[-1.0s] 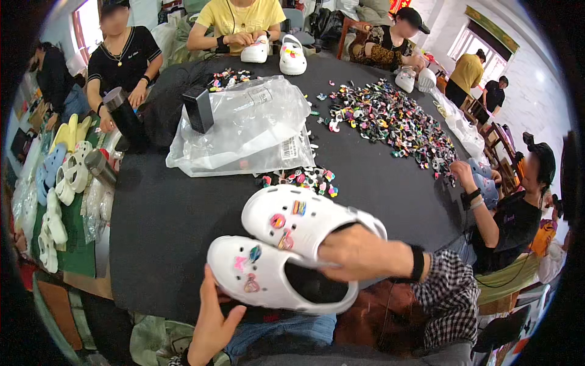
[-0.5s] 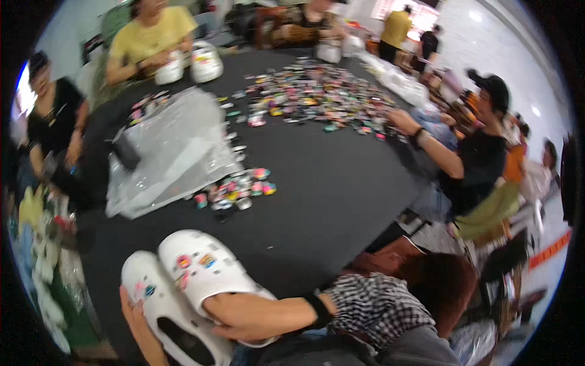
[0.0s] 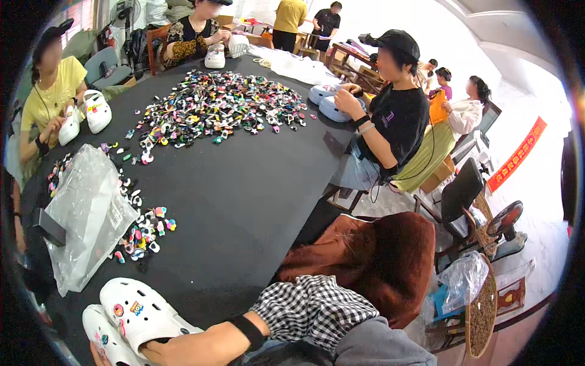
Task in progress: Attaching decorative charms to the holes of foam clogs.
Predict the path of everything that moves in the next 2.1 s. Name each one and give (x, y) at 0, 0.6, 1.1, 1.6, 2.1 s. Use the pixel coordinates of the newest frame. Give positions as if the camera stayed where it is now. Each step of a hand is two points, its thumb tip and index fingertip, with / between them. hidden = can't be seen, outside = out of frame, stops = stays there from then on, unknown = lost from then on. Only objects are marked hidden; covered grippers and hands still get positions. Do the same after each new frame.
white clog with bow and planet charms: (106, 340) (115, 335) (131, 347) stops
white clog with donut and Toy Story charms: (146, 320) (163, 315) (173, 317) stops
left hand: (101, 356)/(96, 341) outside/(179, 348) outside/(194, 346) stops
right hand: outside/(157, 362) (160, 254)/(155, 247) (169, 233)/(164, 227) (176, 239)/(168, 233) (173, 224)/(173, 226)

